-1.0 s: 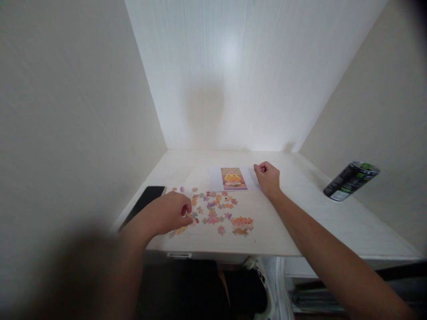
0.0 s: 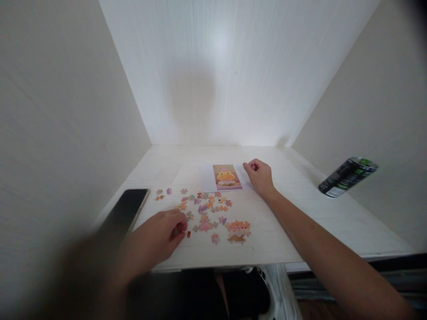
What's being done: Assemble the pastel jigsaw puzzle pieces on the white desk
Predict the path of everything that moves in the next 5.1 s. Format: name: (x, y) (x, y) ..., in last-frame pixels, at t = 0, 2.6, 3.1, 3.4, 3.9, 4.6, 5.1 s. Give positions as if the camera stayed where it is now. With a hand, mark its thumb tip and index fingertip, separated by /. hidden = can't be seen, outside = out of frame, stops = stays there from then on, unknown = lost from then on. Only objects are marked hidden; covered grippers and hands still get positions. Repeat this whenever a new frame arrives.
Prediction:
orange jigsaw piece: (159, 197) (159, 197) (162, 196) (162, 197) (161, 198) (217, 186) (231, 194)
left hand: (182, 232)/(182, 237) (198, 217)/(196, 211) (161, 196)/(163, 195) (160, 199)/(162, 198) (161, 202)/(162, 202) (221, 192)/(215, 185) (228, 209)/(224, 202)
right hand: (245, 165)/(248, 171) (229, 169)/(232, 174) (226, 169)/(228, 173) (227, 167)/(229, 172) (229, 167)/(231, 172) (232, 185)/(224, 191) (239, 201)/(240, 203)

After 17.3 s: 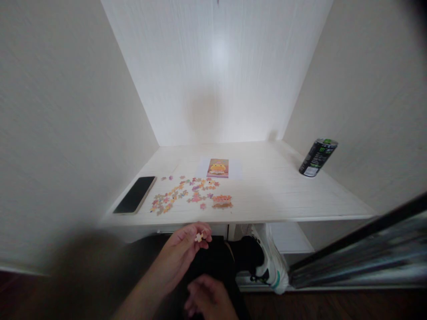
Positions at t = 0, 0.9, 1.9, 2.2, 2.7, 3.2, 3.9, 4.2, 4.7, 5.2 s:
cream jigsaw piece with a dark red edge: (199, 237) (238, 202) (230, 200) stops
left hand: (202, 230)/(208, 238) (216, 223)/(220, 218) (227, 215)/(230, 202) stops
right hand: (196, 285)/(186, 294) (241, 205)/(237, 205) (238, 202)/(232, 203) (236, 201)/(231, 202) (238, 201)/(232, 199) (237, 200)/(233, 200) (237, 199)/(233, 200) (237, 200)/(233, 199) (238, 201)/(233, 202) (238, 202)/(233, 204)

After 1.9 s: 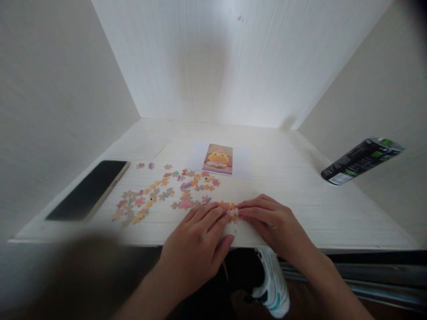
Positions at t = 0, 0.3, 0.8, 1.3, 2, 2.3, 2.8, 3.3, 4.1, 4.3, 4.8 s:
cream jigsaw piece with a dark red edge: (236, 212) (236, 211) (238, 209) (239, 210) (239, 210) (240, 211) (240, 213) (239, 214) (241, 208) (243, 207) (234, 245)
right hand: (246, 217)/(238, 217) (245, 216)/(236, 216) (247, 216)/(238, 212) (246, 214)/(239, 213) (246, 213)/(240, 213) (246, 214)/(240, 212) (247, 216)/(239, 217) (248, 217)/(239, 219) (250, 211)/(243, 212) (252, 209)/(245, 210) (245, 252)/(240, 242)

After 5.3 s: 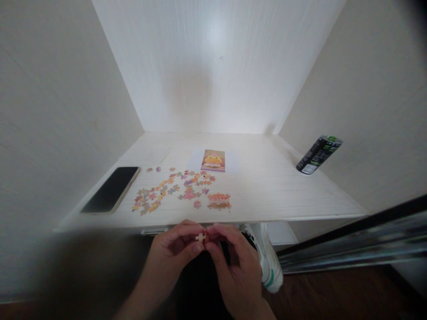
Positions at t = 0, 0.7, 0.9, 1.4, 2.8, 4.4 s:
cream jigsaw piece with a dark red edge: (201, 237) (209, 231) (206, 222) (206, 201) stops
left hand: (203, 245)/(205, 235) (209, 239)/(209, 234) (208, 225)/(208, 219) (203, 201)/(207, 203) (207, 201)/(215, 202) unknown
right hand: (214, 245)/(211, 234) (214, 245)/(213, 236) (215, 239)/(215, 229) (223, 209)/(216, 206) (227, 207)/(219, 204) (230, 200)/(228, 196)

